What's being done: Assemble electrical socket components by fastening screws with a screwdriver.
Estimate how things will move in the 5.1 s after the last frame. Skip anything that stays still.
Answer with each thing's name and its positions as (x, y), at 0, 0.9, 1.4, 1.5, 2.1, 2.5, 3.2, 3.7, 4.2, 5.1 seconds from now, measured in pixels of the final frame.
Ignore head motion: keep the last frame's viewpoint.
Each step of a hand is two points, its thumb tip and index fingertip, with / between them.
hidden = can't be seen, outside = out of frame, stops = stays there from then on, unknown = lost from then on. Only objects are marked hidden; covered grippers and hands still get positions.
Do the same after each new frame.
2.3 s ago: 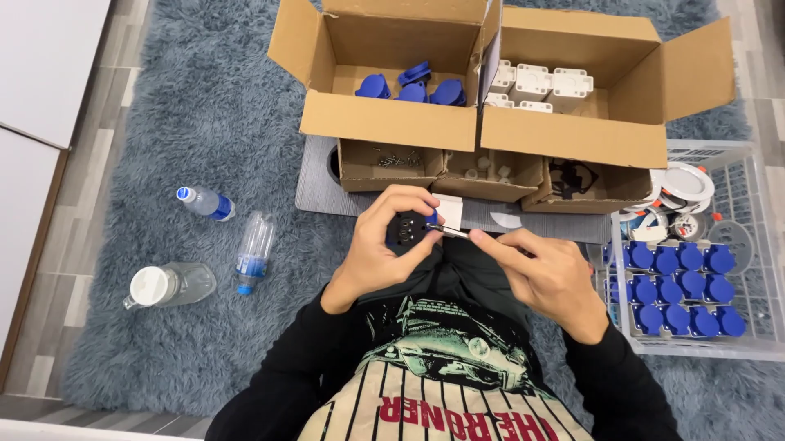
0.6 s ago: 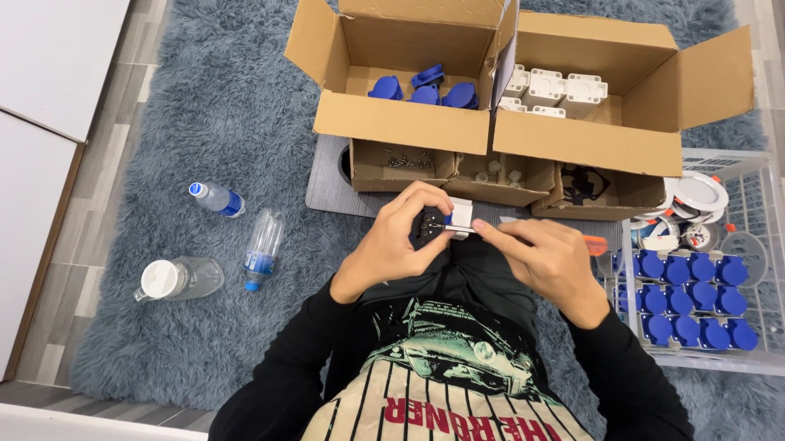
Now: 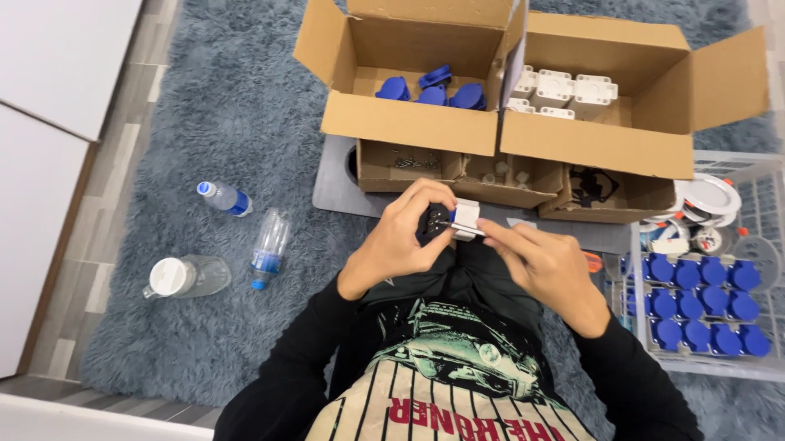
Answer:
blue flip-lid socket with black terminal block: (437, 220) (438, 218) (436, 220) (429, 214) (435, 220) (436, 221) (432, 224) (431, 227) (411, 211) (460, 236)
orange-handled screwdriver: (527, 246) (548, 241) (546, 242) (553, 240) (544, 240) (530, 241) (531, 244) (529, 251) (512, 261) (516, 316)
left hand: (451, 227)/(455, 210) (455, 230)/(454, 209) (455, 227)/(454, 208) (449, 219)/(445, 203) (458, 228)/(453, 209) (453, 231)/(452, 211) (452, 233)/(449, 212) (448, 237)/(451, 220) (433, 220)/(426, 201) (464, 217)/(479, 214)
right hand: (493, 238)/(479, 226) (501, 233)/(491, 227) (502, 234)/(502, 230) (510, 231)/(510, 227) (499, 228)/(498, 225) (489, 230)/(489, 229) (491, 232)/(491, 226) (481, 239)/(479, 230) (473, 254)/(467, 243) (444, 260)/(477, 214)

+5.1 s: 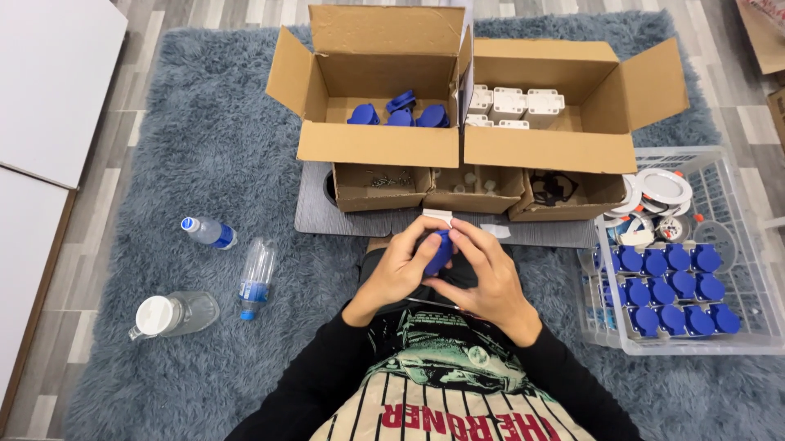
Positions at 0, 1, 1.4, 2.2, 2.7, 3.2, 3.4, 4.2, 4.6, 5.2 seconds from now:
blue flip-lid socket with black terminal block: (438, 251) (455, 269) (459, 272) (460, 271) (453, 280) (451, 270) (452, 268) (443, 253) (445, 245) (451, 249)
left hand: (439, 233)/(454, 229) (443, 248)/(471, 257) (450, 254)/(473, 273) (451, 254)/(467, 280) (446, 250)/(466, 262) (450, 261)/(463, 250) (450, 264)/(469, 241) (457, 282)/(455, 220) (442, 253)/(450, 217) (453, 275)/(453, 239)
right hand: (426, 276)/(450, 229) (469, 285)/(462, 252) (495, 246)/(469, 258) (495, 237)/(473, 261) (439, 301)/(452, 253) (435, 283)/(451, 245) (436, 284)/(454, 244) (462, 260)/(460, 238) (462, 259)/(462, 241) (472, 255)/(468, 234)

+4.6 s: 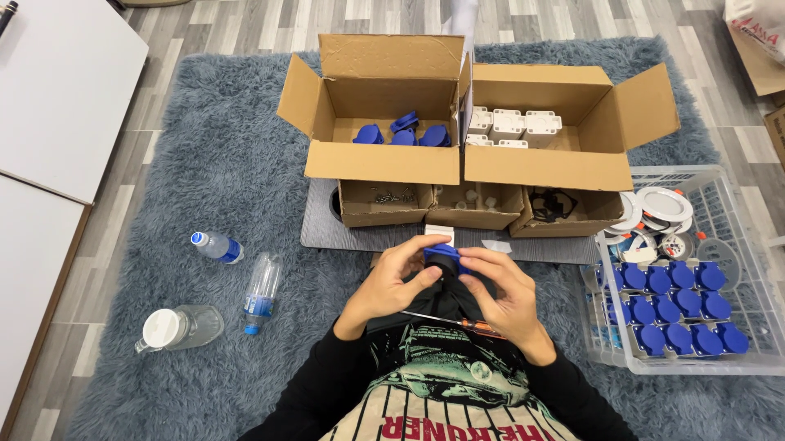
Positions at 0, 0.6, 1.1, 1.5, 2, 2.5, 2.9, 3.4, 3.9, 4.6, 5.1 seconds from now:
left hand: (441, 269)/(449, 234) (451, 291)/(451, 255) (450, 288)/(448, 240) (440, 269)/(438, 229) (449, 283)/(445, 244) (443, 276)/(437, 231) (441, 276)/(438, 239) (448, 286)/(444, 257) (450, 289)/(439, 240) (450, 286)/(441, 240) (447, 281)/(446, 249)
right hand: (461, 275)/(461, 258) (471, 271)/(466, 251) (471, 273)/(470, 243) (466, 274)/(470, 252) (471, 269)/(470, 244) (466, 273)/(471, 255) (467, 274)/(473, 261) (475, 269)/(475, 245) (473, 273)/(475, 252) (455, 283)/(465, 247) (446, 283)/(466, 244)

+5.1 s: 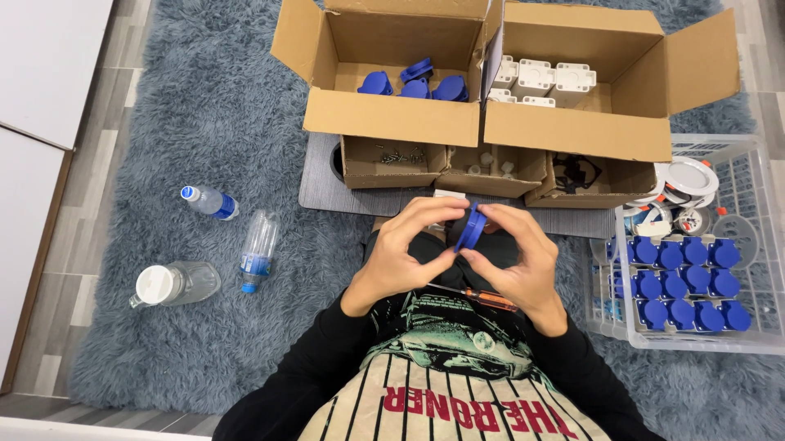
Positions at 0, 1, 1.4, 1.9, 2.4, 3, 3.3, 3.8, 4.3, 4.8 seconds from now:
blue flip-lid socket with black terminal block: (467, 228) (459, 221) (450, 227) (410, 144) (388, 42) (394, 61) stops
white socket housing: (449, 197) (449, 197) (449, 197) (449, 197) (449, 197) (449, 197) (448, 206) (478, 208) (490, 222) (510, 219)
left hand: (463, 245)/(466, 211) (461, 255)/(454, 194) (464, 254)/(461, 203) (435, 167)/(419, 121) (401, 51)/(393, 12) (449, 227)/(453, 201) (446, 226)/(468, 211) (471, 249)/(463, 208) (491, 266)/(469, 208) (477, 261)/(474, 200)
right hand: (461, 247)/(486, 207) (464, 247)/(479, 221) (470, 248)/(481, 218) (455, 252)/(452, 236) (432, 274)/(429, 260) (453, 257)/(448, 247) (469, 248)/(464, 241) (495, 235)/(496, 224) (483, 259)/(486, 209) (473, 260)/(517, 205)

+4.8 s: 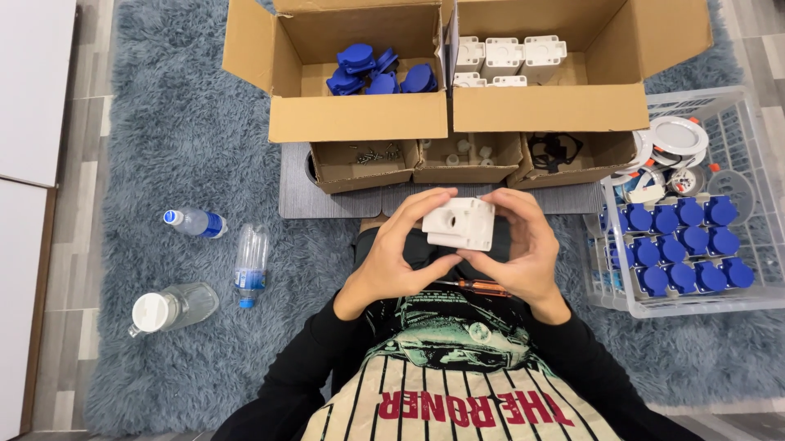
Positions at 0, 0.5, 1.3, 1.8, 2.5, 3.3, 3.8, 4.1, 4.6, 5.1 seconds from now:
white socket housing: (460, 224) (453, 231) (430, 223) (436, 227) (438, 235) (445, 241) (434, 234) (432, 235) (445, 227) (457, 230)
left hand: (460, 255)/(448, 193) (448, 255)/(450, 190) (410, 246)/(428, 191) (415, 258)/(431, 196) (426, 286)/(430, 196) (441, 296)/(437, 206) (409, 253)/(428, 206) (399, 232)/(425, 206) (449, 263)/(424, 196) (474, 266)/(443, 189)
right hand: (458, 253)/(496, 192) (452, 249)/(484, 216) outside unknown

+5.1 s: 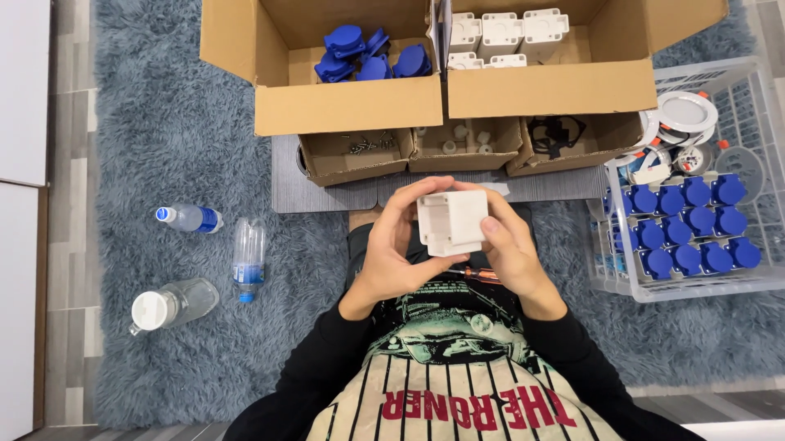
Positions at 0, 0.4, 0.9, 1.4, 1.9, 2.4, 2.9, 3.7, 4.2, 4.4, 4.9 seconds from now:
white socket housing: (453, 222) (462, 224) (465, 226) outside (576, 29) (586, 51) stops
assembled white socket with blue lid: (657, 263) (657, 263) (657, 263) (657, 263) (657, 263) (657, 263) (657, 263) (657, 282) (696, 277) (608, 278) (449, 241)
left hand: (470, 259)/(437, 180) (472, 263)/(437, 190) (471, 266)/(440, 195) (459, 224)/(451, 190) (449, 219)/(446, 193) (449, 222)/(447, 204) (446, 233)/(444, 222) (447, 236)/(446, 225) (447, 239)/(446, 227) (474, 276)/(477, 246) (445, 259)/(432, 218)
right hand: (487, 216)/(463, 181) (495, 220)/(460, 184) (502, 224)/(466, 181) (596, 15)/outside (570, 20)/outside outside/(723, 3) (728, 219)/(745, 200) (623, 287)/(654, 268) (678, 281)/(703, 269) (606, 272)/(606, 246) (458, 239)/(445, 210)

